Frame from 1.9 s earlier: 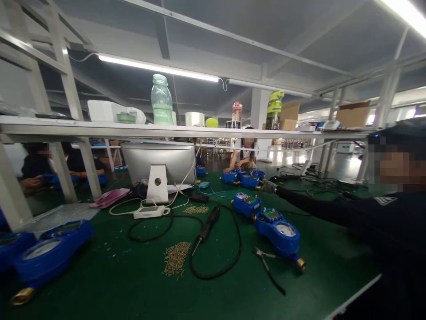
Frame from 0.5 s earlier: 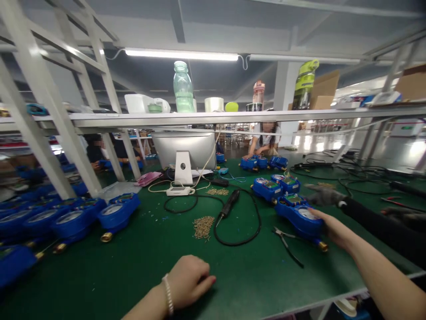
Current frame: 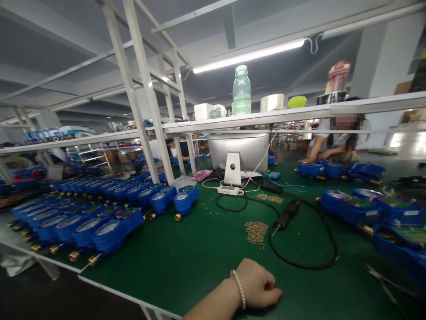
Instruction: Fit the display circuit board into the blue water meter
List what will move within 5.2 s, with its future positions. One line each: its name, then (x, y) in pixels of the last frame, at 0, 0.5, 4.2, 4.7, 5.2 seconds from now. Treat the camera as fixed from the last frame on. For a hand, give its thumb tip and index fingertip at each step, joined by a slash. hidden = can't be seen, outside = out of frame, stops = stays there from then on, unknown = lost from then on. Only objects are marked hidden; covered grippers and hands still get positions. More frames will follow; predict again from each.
blue water meter: (385, 273) (317, 277) outside hidden hidden
blue water meter: (347, 206) (347, 206) (347, 207) (345, 207) (326, 232)
display circuit board in blue holder: hidden hidden (360, 202) (362, 205) (347, 219)
left hand: (279, 295)/(270, 298) (310, 318)/(293, 279) unknown

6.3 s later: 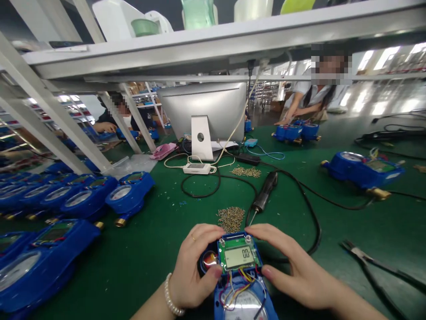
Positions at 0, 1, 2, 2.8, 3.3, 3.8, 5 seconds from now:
blue water meter: (240, 283) (243, 297) (241, 285) (241, 301) (241, 305) stops
display circuit board in blue holder: (238, 253) (240, 253) (205, 231) (214, 241) (220, 247) (222, 248) (215, 247)
left hand: (222, 270)/(226, 238) (226, 283)/(223, 239) (196, 237)/(190, 226) (207, 237)/(201, 244) (213, 244)/(208, 245) (211, 243)/(212, 241) (216, 253)/(212, 235)
right hand: (264, 268)/(250, 234) (272, 273)/(263, 243) (269, 258)/(263, 256) (252, 266)/(247, 254) (256, 255)/(256, 260) (251, 253)/(255, 262) (254, 264)/(244, 262)

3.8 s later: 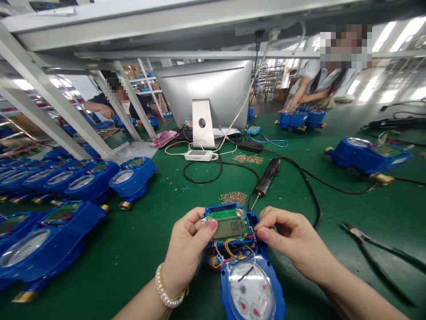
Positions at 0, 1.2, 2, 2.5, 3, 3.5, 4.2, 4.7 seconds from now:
blue water meter: (246, 274) (246, 274) (246, 274) (246, 274) (246, 274) (246, 274) (236, 279) (234, 278)
display circuit board in blue holder: (227, 226) (220, 225) (224, 226) (226, 229) (223, 227) (223, 227) (217, 231) (211, 220)
left hand: (217, 220)/(217, 220) (221, 230)/(216, 214) (224, 237)/(225, 222) (227, 231)/(221, 210) (221, 226)/(223, 212) (217, 226)/(228, 215) (205, 218)/(219, 212) (196, 209)/(212, 202)
right hand: (256, 229)/(259, 238) (259, 239)/(250, 237) (253, 232)/(256, 245) (253, 234)/(258, 246) (256, 231)/(254, 240) (251, 220)/(247, 224) (214, 226)/(222, 233) (213, 228)/(219, 234)

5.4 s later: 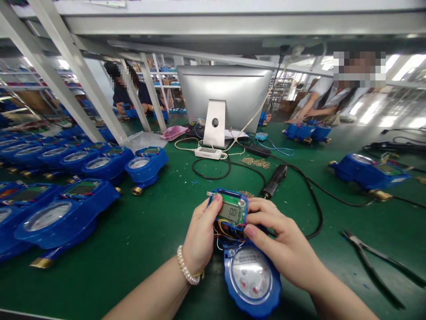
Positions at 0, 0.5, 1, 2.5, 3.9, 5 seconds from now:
display circuit board in blue holder: (228, 210) (232, 214) (235, 217) (235, 218) (240, 208) (263, 205)
left hand: (223, 195)/(234, 197) (224, 199)/(234, 199) (226, 201)/(236, 201) (225, 215)/(233, 206) (234, 203)/(241, 202) (243, 214)/(241, 218)
right hand: (245, 229)/(240, 232) (249, 230)/(245, 237) (251, 233)/(249, 236) (252, 233)/(249, 229) (262, 223)/(265, 183) (273, 225)/(272, 189)

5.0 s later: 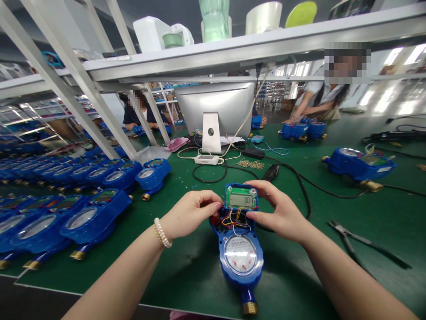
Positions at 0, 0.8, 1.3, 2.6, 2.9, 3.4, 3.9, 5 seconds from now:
display circuit board in blue holder: (240, 198) (240, 197) (239, 197) (240, 202) (240, 203) (240, 205) (240, 206) (242, 211)
left hand: (222, 206)/(222, 209) (232, 216)/(228, 215) (231, 217)/(230, 223) (226, 216)/(228, 224) (226, 218)/(227, 222) (225, 218)/(221, 194) (232, 222)/(225, 192) (242, 228)/(238, 192)
right hand: (248, 213)/(247, 185) (245, 212)/(248, 187) (244, 211)/(246, 188) (244, 216)/(246, 192) (245, 217)/(244, 193) (246, 219)/(244, 194) (248, 218)/(244, 193) (247, 226)/(247, 189)

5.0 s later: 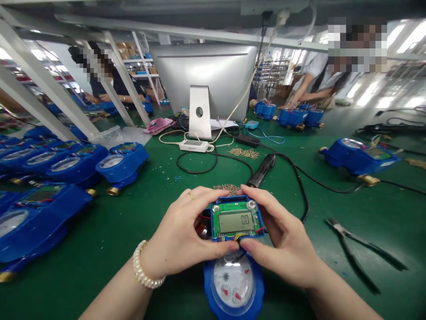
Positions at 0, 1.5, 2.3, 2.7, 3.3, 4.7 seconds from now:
display circuit board in blue holder: (236, 220) (232, 222) (232, 222) (232, 221) (226, 202) (227, 204)
left hand: (235, 243)/(231, 193) (237, 253)/(231, 199) (237, 252)/(232, 201) (235, 248)/(230, 199) (232, 221)/(222, 193) (231, 220)/(222, 194)
right hand: (242, 240)/(245, 190) (249, 243)/(240, 242) (249, 244)/(238, 244) (248, 243)/(235, 242) (244, 237)/(242, 239) (231, 227)/(230, 233)

